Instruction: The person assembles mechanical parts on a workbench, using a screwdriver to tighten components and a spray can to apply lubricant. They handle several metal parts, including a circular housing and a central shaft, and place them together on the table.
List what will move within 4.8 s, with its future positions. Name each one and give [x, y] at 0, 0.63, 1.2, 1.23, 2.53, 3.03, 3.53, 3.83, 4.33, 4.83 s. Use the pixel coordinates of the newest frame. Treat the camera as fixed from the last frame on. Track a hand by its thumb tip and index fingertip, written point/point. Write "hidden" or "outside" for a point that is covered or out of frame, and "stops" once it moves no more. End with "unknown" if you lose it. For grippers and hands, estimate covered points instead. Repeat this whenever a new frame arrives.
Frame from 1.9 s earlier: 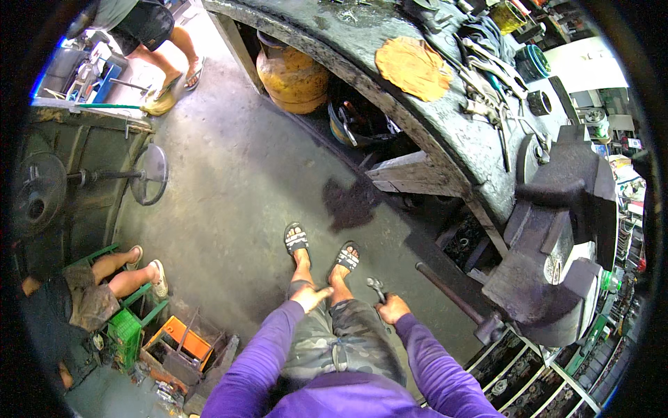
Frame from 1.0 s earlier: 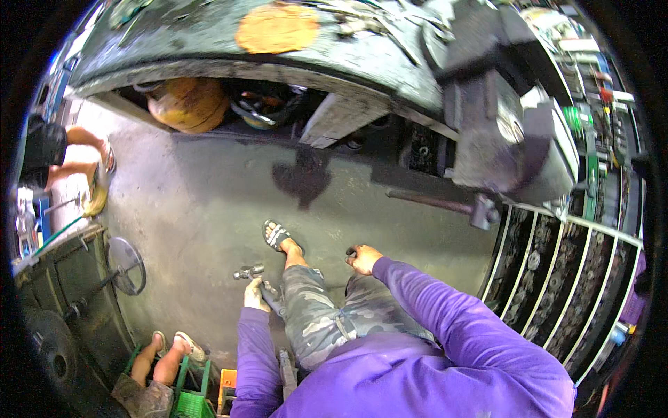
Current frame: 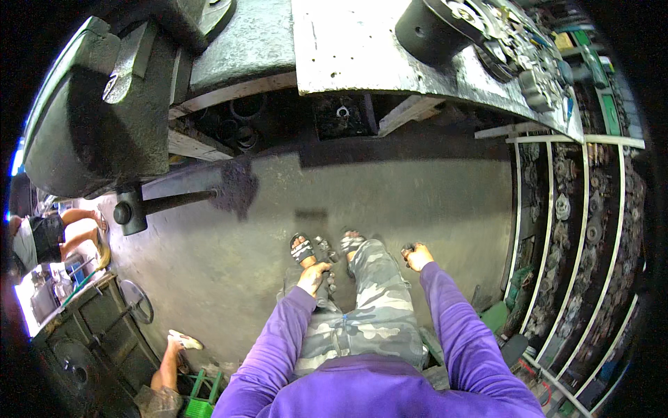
ball-peen hammer: [326, 268] [361, 267] [411, 274] [409, 271] [412, 258] [416, 254] [414, 252] stops
small dark metal piece: [408, 249] [407, 168] [408, 197] [407, 194] [366, 141] hidden hidden hidden hidden hidden
left hand: [326, 264]/[331, 268] [358, 266]/[364, 264] [406, 273]/[415, 271] [405, 272]/[415, 271] [413, 259]/[418, 257] [419, 257]/[423, 254] [417, 255]/[422, 253] [414, 256]/[419, 253] stops
right hand: [401, 250]/[404, 251] [405, 176]/[406, 172] [407, 203]/[407, 195] [407, 202]/[407, 194] [364, 147]/[361, 136] [338, 126]/[330, 111] [342, 104]/[340, 95] [338, 117]/[334, 112] [339, 112]/[340, 111] [346, 117]/[349, 112]

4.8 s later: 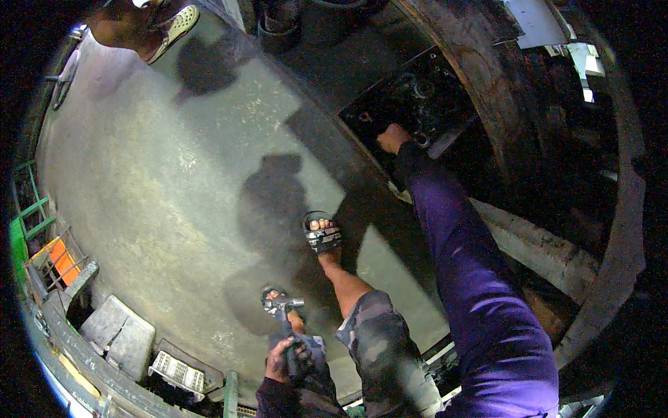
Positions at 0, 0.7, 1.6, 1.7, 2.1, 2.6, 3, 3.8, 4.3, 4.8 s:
ball-peen hammer: [288, 332] [287, 329] outside outside [572, 412] outside [539, 411] [546, 401] [568, 408] hidden
large hex-head bolt: hidden [379, 258] outside outside hidden [618, 343] [609, 351] [597, 347] stops
left hand: [288, 338]/[293, 343] [304, 354]/[292, 330] outside outside unknown
right hand: [383, 140]/[390, 140] [362, 268]/[371, 254] outside outside outside/[569, 409] outside outside/[528, 413] outside/[535, 404] outside/[565, 405] unknown

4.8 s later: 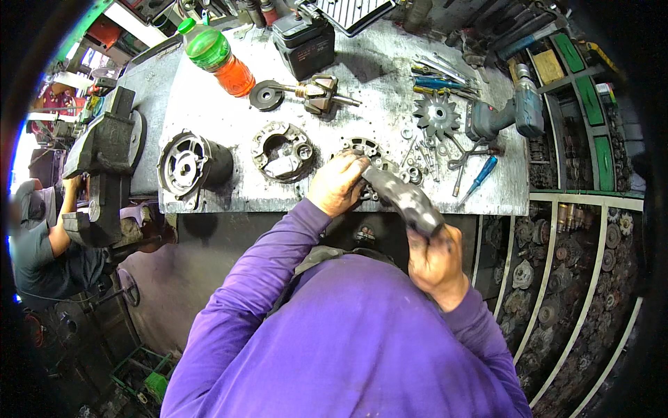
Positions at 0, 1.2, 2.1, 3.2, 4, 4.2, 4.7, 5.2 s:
ball-peen hammer: [412, 209] [415, 249] [447, 211] [439, 182] [436, 183] [435, 184] [438, 186] [448, 214]
large hex-head bolt: [364, 170] [370, 182] [328, 158] [343, 155] [349, 166] [355, 167] [306, 174] [306, 192]
silver alternator end housing: [364, 162] [364, 162] [364, 162] [364, 162] [371, 177] [371, 177] [355, 179] [355, 179]
left hand: [359, 183]/[368, 159] [358, 185]/[371, 167] [344, 164]/[346, 156] [356, 165]/[351, 156] [361, 172]/[351, 162] [362, 177]/[352, 163] [326, 174]/[324, 169] [306, 190]/[302, 185]
right hand: [402, 228]/[413, 204] [399, 248]/[406, 222] [445, 221]/[441, 213] [440, 189]/[435, 184] [435, 190]/[432, 185] [437, 192]/[432, 187] [438, 194]/[431, 189] [449, 221]/[441, 220]

